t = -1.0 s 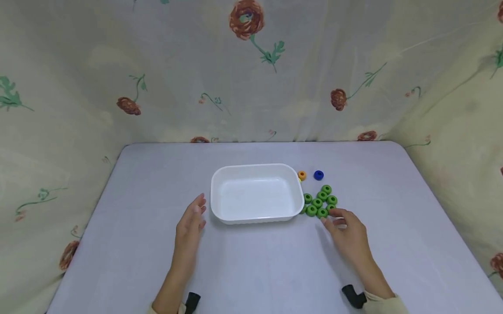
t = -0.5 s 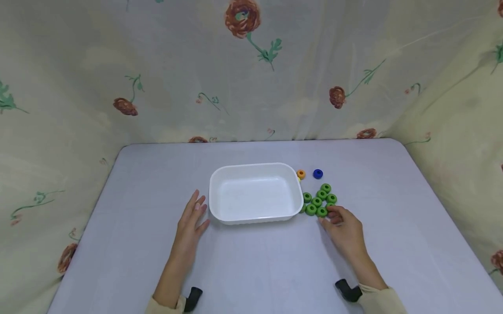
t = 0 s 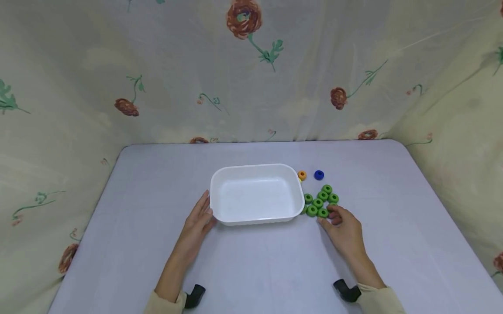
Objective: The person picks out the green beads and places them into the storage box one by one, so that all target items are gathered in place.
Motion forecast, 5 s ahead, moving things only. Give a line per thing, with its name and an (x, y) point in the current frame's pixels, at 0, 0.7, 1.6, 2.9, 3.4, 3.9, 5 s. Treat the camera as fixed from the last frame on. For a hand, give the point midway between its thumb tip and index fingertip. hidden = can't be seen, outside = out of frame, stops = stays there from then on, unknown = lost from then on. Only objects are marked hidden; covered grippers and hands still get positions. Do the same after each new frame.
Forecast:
green bead: (323, 213) (323, 214) (323, 215) (317, 215) (314, 204) (301, 199) (270, 197)
right hand: (324, 209) (323, 209) (324, 210) (317, 210) (315, 201) (303, 196) (273, 196)

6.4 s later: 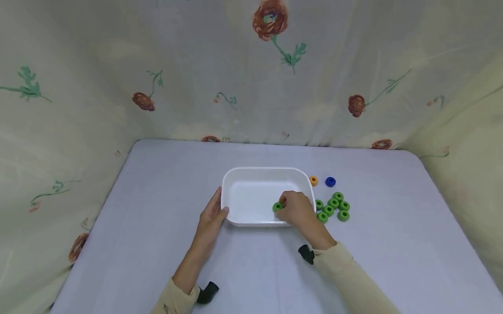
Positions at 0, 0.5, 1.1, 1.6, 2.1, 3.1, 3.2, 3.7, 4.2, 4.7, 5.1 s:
right hand: (282, 206) (286, 198) (319, 201) (340, 210) (344, 213) stops

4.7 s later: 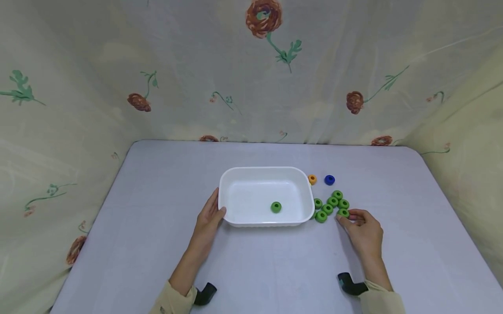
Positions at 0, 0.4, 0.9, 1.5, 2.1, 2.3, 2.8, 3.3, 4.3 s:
green bead: (343, 214) (344, 213) (345, 213) (347, 211) (336, 201) (326, 199) (301, 199) (281, 200) (264, 201)
right hand: (343, 211) (343, 211) (344, 209) (347, 208) (336, 198) (327, 197) (303, 198) (285, 199) (267, 199)

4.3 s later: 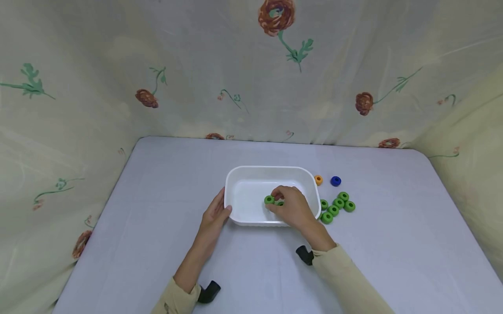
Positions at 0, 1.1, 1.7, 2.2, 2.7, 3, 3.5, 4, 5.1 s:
right hand: (273, 198) (273, 199) (326, 194) (348, 204) stops

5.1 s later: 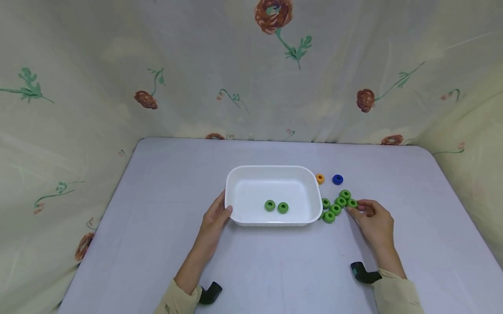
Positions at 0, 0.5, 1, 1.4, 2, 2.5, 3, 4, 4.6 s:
green bead: (352, 203) (352, 204) (353, 204) (353, 204) (354, 203) (354, 201) (345, 191) (290, 188) (265, 195)
right hand: (352, 202) (350, 202) (351, 203) (352, 202) (352, 202) (352, 198) (344, 188) (292, 188) (269, 194)

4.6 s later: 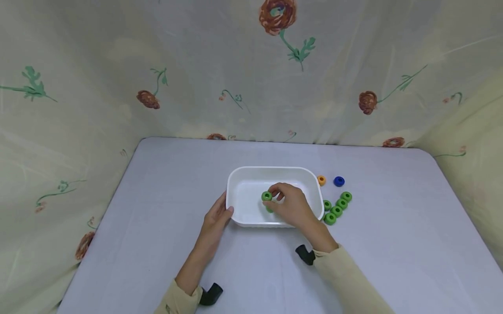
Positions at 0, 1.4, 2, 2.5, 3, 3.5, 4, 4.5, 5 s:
green bead: (266, 196) (263, 205) stops
right hand: (270, 195) (268, 204) (269, 202) (280, 198) (323, 190) (344, 205) (341, 212) (338, 215) (334, 215)

